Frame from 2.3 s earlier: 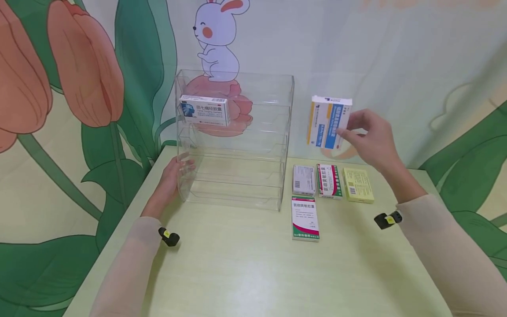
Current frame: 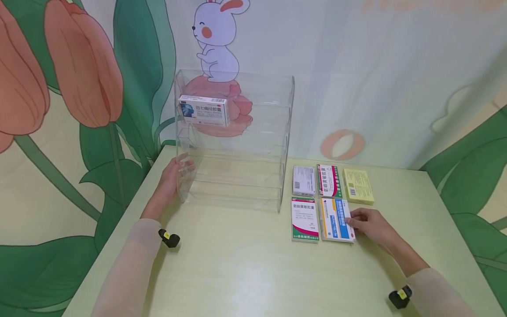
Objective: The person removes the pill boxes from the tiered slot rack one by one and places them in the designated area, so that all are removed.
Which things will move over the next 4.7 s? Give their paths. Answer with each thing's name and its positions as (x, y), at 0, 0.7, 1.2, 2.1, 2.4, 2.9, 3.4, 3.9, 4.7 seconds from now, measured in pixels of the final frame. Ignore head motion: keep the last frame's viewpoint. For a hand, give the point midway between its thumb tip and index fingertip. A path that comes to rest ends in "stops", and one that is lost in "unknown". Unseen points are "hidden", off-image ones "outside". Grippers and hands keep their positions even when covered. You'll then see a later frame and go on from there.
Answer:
white pill box with blue head picture: (203, 111) (203, 111) (203, 111) (203, 111) (202, 110) (202, 110) (218, 102) (234, 95) (345, 145)
right hand: (338, 214) (340, 214) (329, 168) (214, 106) (200, 110) (205, 118) (232, 105) (249, 102) (351, 147)

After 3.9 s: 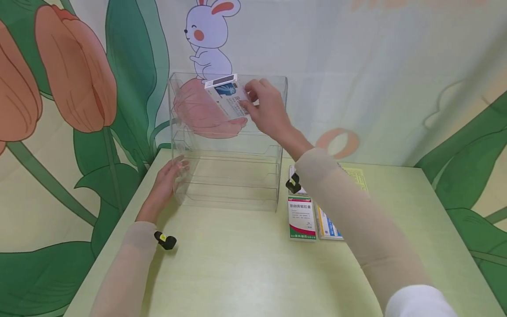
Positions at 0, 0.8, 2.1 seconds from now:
white pill box with blue head picture: (228, 97) (341, 144) (367, 222)
right hand: (243, 103) (346, 146) (368, 216)

